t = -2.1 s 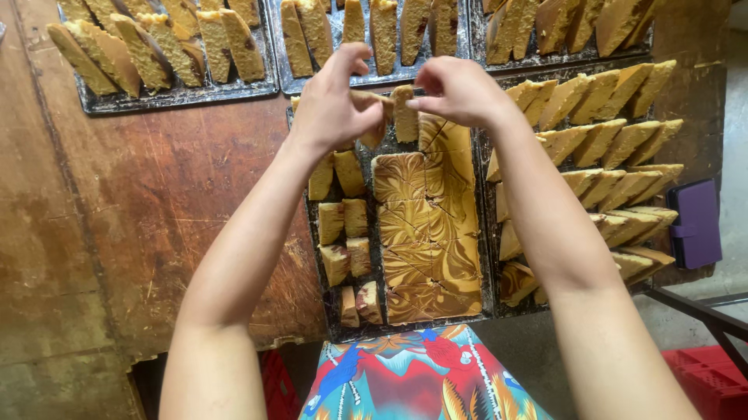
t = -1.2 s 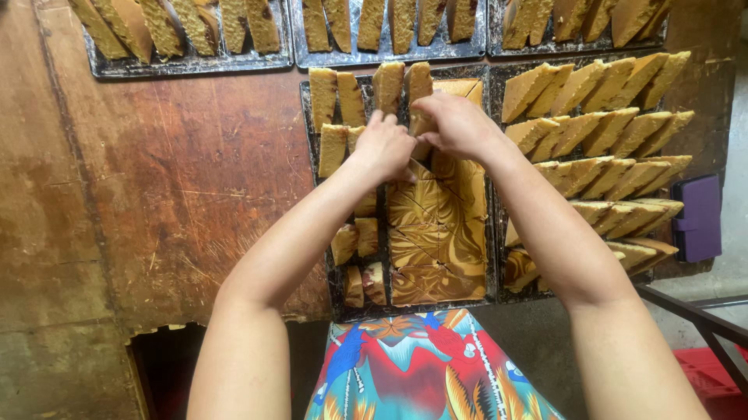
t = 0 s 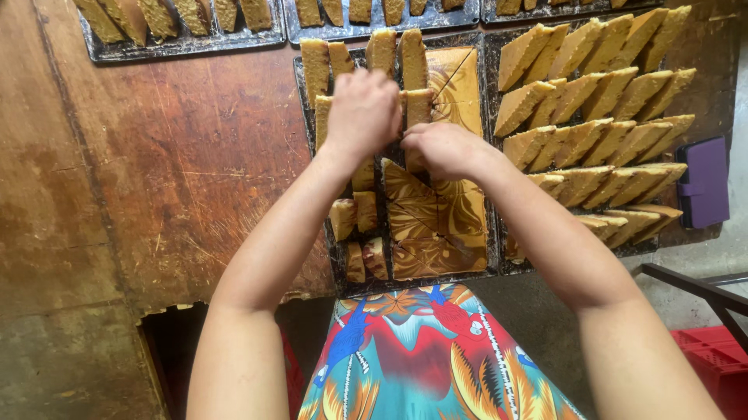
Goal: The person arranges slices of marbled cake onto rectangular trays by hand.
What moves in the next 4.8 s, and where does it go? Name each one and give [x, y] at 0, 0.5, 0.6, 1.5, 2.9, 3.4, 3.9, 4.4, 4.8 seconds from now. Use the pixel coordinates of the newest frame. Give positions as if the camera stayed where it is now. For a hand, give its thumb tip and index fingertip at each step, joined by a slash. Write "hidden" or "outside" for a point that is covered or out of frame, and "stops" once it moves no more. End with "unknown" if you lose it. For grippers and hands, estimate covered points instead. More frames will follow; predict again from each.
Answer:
marbled cake slice: [396, 111] [412, 136] stops
marbled cake slice: [399, 187] [417, 187] [405, 175] [405, 146] stops
marbled cake slice: [415, 157] [425, 163] [428, 173] [453, 184] stops
marbled cake slice: [403, 226] [403, 226] [403, 226] [419, 228] [430, 228] stops
marbled cake slice: [423, 212] [423, 212] [423, 212] [436, 206] [457, 229] stops
marbled cake slice: [407, 267] [407, 267] [407, 267] [407, 267] [407, 267] [441, 282] [423, 263] [424, 262] [414, 275]
marbled cake slice: [427, 253] [427, 253] [427, 253] [427, 253] [440, 258] [443, 250] [442, 255] [445, 258] [435, 269]
left hand: [388, 101]/[382, 105] [409, 205]/[422, 171] [410, 192]/[419, 154] [424, 200]/[410, 199] [419, 226]/[417, 199] [435, 282]/[435, 281] [423, 270]/[427, 246] [417, 249]/[421, 242] [444, 164]/[461, 135]
right hand: [431, 160]/[407, 146] [435, 165]/[431, 152] [428, 176]/[421, 147] [444, 208]/[428, 191] [440, 259]/[427, 244] [455, 248]/[444, 230] [453, 251]/[441, 233] [451, 255]/[438, 233] [482, 156]/[482, 144]

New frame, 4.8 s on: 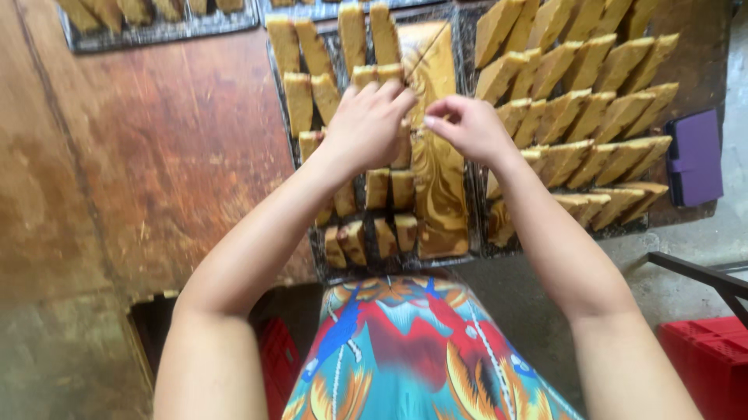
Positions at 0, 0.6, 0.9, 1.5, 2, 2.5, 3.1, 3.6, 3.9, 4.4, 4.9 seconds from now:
marbled cake slice: [416, 42] [395, 60] [398, 58] [389, 54] [380, 45] stops
marbled cake slice: [438, 64] [422, 65] outside [404, 44] stops
marbled cake slice: hidden [398, 111] [398, 111] [398, 111] [401, 130] [424, 101] [442, 115] [427, 101] stops
marbled cake slice: hidden [422, 97] [422, 97] [408, 92] [446, 119] [413, 199] [450, 162] [400, 109] [399, 100] stops
marbled cake slice: hidden [401, 169] [401, 169] [401, 169] [401, 169] [401, 169] [401, 169] [401, 169] [396, 171] [418, 183] [421, 160]
marbled cake slice: hidden [424, 160] [424, 160] [424, 160] [424, 160] hidden hidden [407, 147] [443, 156] [405, 229] [432, 216]
left hand: [390, 130]/[406, 101] [406, 42]/[420, 23] [398, 21]/[405, 17] [370, 26]/outside [409, 134]/[402, 114] [425, 123]/[434, 93] [449, 150]/[464, 109] [403, 103]/[398, 84] [417, 141]/[410, 141] [416, 203]/[419, 173] [411, 195]/[438, 138]
right hand: [429, 123]/[431, 114] [412, 71]/[437, 55] [444, 33]/[460, 34] [400, 87]/[416, 85] [441, 131]/[461, 121] [432, 181]/[426, 162] [474, 120]/[453, 96] [404, 148]/[422, 137] [438, 167]/[456, 156] [420, 218]/[427, 198] [459, 202]/[437, 195]

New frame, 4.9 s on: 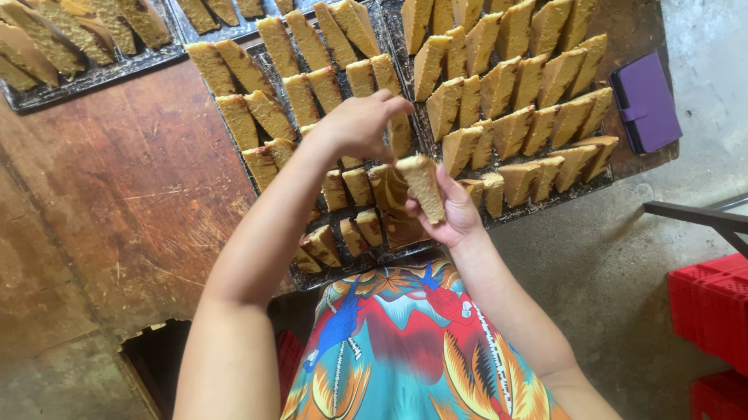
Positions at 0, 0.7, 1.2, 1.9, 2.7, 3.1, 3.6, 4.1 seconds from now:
marbled cake slice: [400, 134] [405, 119] stops
marbled cake slice: [422, 188] [381, 137] [373, 123] stops
marbled cake slice: [389, 198] [389, 198] [407, 188] [416, 168] [420, 163] stops
marbled cake slice: hidden [408, 170] [435, 206] [424, 221] [385, 182] [399, 164] stops
marbled cake slice: [400, 236] [400, 236] [400, 236] [400, 236] [400, 236] [410, 228] [425, 222] [466, 226]
marbled cake slice: [425, 215] [425, 215] hidden hidden [406, 211] [464, 198] [482, 200] [441, 196]
left hand: [393, 169]/[411, 108] [387, 133]/[381, 119] [415, 182]/[415, 169] [435, 160]/[421, 137] [389, 175]/[382, 161] [416, 216]/[408, 208] [440, 204]/[423, 181] [456, 225]/[454, 188]
right hand: [441, 167]/[419, 164] [405, 175]/[425, 168] [455, 204]/[467, 189] [440, 209]/[437, 201] [411, 212]/[424, 205] [481, 203]/[493, 192] [509, 202]/[507, 192] [467, 199]/[464, 188]

